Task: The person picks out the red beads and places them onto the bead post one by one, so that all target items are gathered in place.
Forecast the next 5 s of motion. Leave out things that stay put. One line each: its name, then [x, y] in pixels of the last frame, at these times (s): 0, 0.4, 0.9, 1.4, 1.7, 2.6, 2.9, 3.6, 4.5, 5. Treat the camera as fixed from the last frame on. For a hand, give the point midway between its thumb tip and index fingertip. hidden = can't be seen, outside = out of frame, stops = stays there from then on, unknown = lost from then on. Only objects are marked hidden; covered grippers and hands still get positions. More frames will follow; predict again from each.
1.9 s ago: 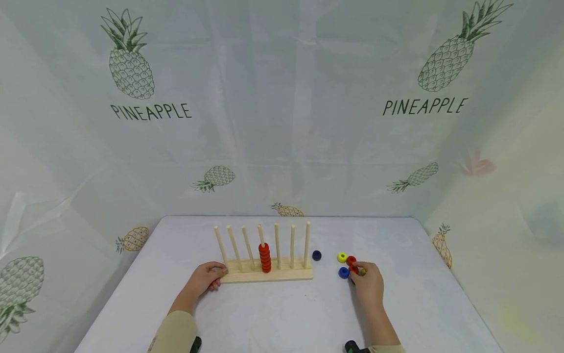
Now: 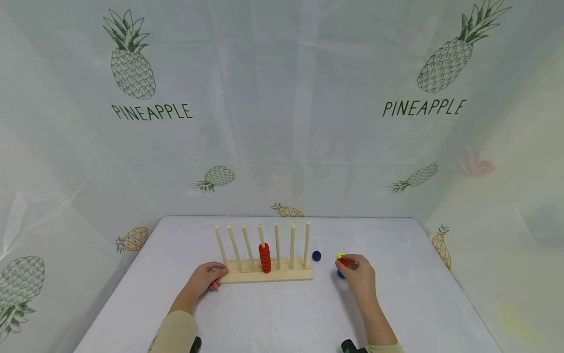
red bead: [343, 262] [333, 256] [320, 253] [307, 250] [301, 249] [280, 240] [274, 237] [263, 229] [260, 226] [260, 225]
right hand: [343, 264] [335, 260] [321, 259] [307, 257] [300, 255] [277, 246] [272, 243] [262, 235] [261, 230] [260, 229]

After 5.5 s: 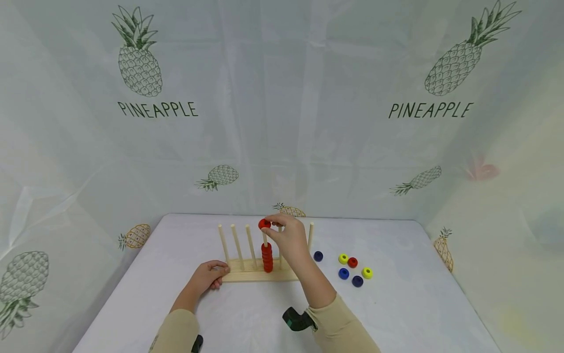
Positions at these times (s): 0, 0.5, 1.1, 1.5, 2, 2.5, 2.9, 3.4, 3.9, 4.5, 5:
red bead: [264, 224] [264, 223] [263, 224] [263, 224] [264, 224] [266, 241] stops
right hand: [263, 227] [262, 227] [261, 227] [261, 228] [261, 229] [262, 230] [262, 229] [272, 236] [291, 240] [312, 249] [327, 258]

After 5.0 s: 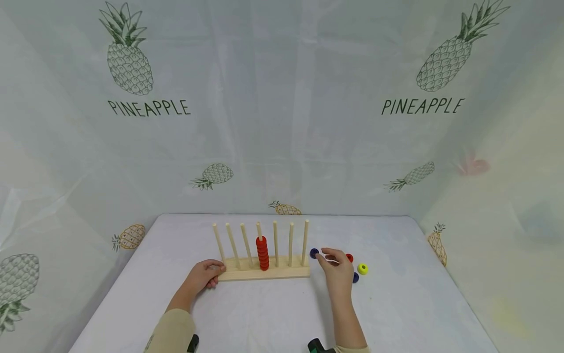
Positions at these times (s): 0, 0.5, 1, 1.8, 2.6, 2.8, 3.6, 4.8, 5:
red bead: [349, 258] [349, 258] [349, 258] [348, 259] [349, 257] [349, 257] [349, 257] [341, 246] [338, 242]
right hand: [322, 255] [336, 263] [344, 266] [350, 262] [352, 263] [352, 263] [351, 263] [344, 249] [341, 245]

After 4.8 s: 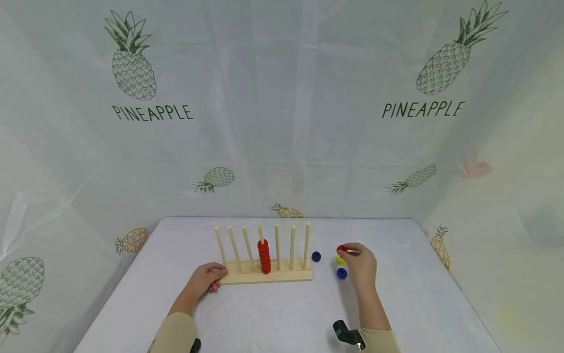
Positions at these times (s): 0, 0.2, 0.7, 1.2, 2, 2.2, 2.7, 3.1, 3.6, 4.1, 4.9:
red bead: [342, 249] [339, 245] [333, 236] [327, 233] [307, 235] [302, 235] [291, 234] [284, 232] [273, 229] [265, 225] [260, 224]
right hand: [346, 252] [343, 247] [337, 239] [329, 236] [306, 237] [301, 238] [290, 238] [282, 236] [271, 231] [262, 230] [259, 229]

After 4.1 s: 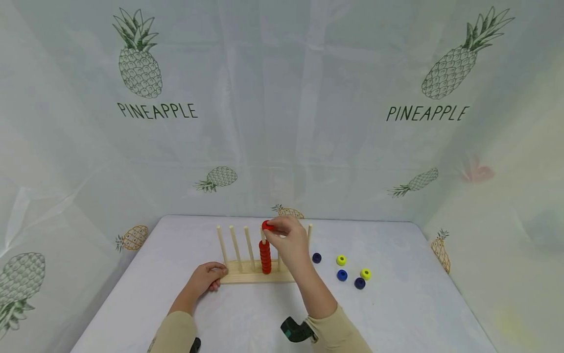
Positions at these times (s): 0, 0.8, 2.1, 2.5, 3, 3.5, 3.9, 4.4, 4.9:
red bead: [268, 226] [263, 224] [263, 226] [262, 225] [262, 226] [262, 228] [263, 239] stops

